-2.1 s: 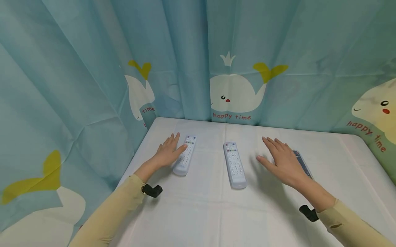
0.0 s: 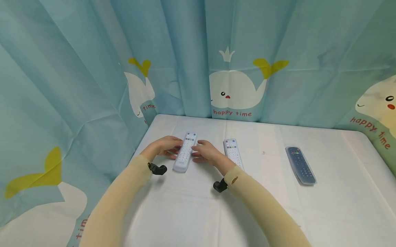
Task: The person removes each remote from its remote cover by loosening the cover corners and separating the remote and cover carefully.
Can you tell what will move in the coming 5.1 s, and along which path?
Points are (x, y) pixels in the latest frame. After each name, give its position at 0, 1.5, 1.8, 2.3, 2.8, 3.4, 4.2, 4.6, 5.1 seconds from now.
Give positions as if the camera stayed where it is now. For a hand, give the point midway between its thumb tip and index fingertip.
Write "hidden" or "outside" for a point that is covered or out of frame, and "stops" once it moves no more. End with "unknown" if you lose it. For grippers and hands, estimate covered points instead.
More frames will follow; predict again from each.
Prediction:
white remote control: (185, 152) (190, 148) (192, 145) (195, 140) (196, 135) (197, 134) (197, 134) (195, 136) (193, 143)
translucent silicone remote cover: (185, 152) (190, 149) (192, 147) (195, 141) (196, 137) (197, 135) (197, 136) (195, 138) (193, 143)
left hand: (182, 143) (187, 140) (188, 138) (190, 134) (191, 131) (192, 131) (192, 131) (190, 134) (188, 138)
right hand: (194, 145) (196, 142) (197, 139) (200, 135) (201, 131) (201, 131) (201, 132) (199, 135) (197, 142)

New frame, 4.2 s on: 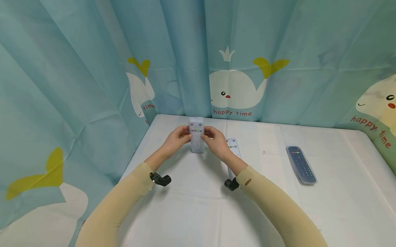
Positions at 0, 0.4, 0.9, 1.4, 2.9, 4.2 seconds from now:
white remote control: (197, 134) (196, 136) (193, 143) (188, 155) (193, 164) (197, 145)
translucent silicone remote cover: (197, 136) (196, 138) (193, 143) (188, 155) (193, 165) (197, 147)
left hand: (192, 131) (191, 134) (188, 138) (187, 148) (191, 155) (194, 138)
right hand: (201, 132) (200, 135) (198, 142) (195, 154) (200, 152) (202, 138)

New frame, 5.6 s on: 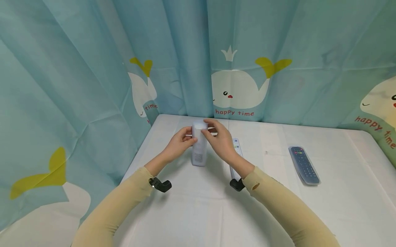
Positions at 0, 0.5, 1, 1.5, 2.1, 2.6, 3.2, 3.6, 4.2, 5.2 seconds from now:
left hand: (196, 133) (196, 135) (196, 136) (195, 137) (195, 137) (196, 137) (192, 128) (191, 127) (192, 136) (189, 137)
right hand: (202, 125) (204, 126) (205, 127) (203, 128) (201, 131) (204, 130) (198, 134) (198, 135) (199, 136) (203, 130)

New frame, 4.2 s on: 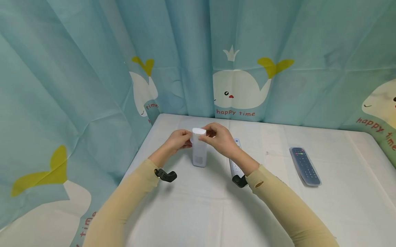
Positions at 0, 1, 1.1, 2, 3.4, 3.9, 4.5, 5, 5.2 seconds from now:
white remote control: (199, 146) (202, 144) (203, 144) (205, 139) (201, 145) stops
translucent silicone remote cover: (199, 149) (201, 151) (201, 152) (202, 158) (200, 152) stops
left hand: (193, 136) (190, 137) (192, 137) (210, 146) (192, 142) (194, 143) (192, 146) (194, 146) (197, 143)
right hand: (200, 136) (204, 130) (206, 129) (207, 128) (204, 129) (203, 130) (204, 128) stops

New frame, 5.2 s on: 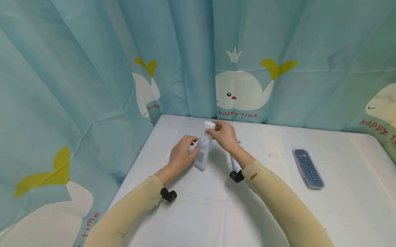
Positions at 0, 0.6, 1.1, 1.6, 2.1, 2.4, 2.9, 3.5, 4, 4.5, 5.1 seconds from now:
translucent silicone remote cover: (202, 154) (203, 158) (204, 161) (202, 155) (202, 155) (204, 156) (203, 158) (205, 160) (206, 162) (206, 155) (207, 155)
left hand: (199, 144) (210, 146) (210, 152) (195, 147) (197, 145) (197, 147) (196, 149) (210, 148) (212, 153) (200, 150) (200, 156)
right hand: (208, 126) (208, 126) (207, 126) (208, 127) (207, 128) (210, 126) (212, 126) (211, 127) (213, 126) (217, 121) (220, 120)

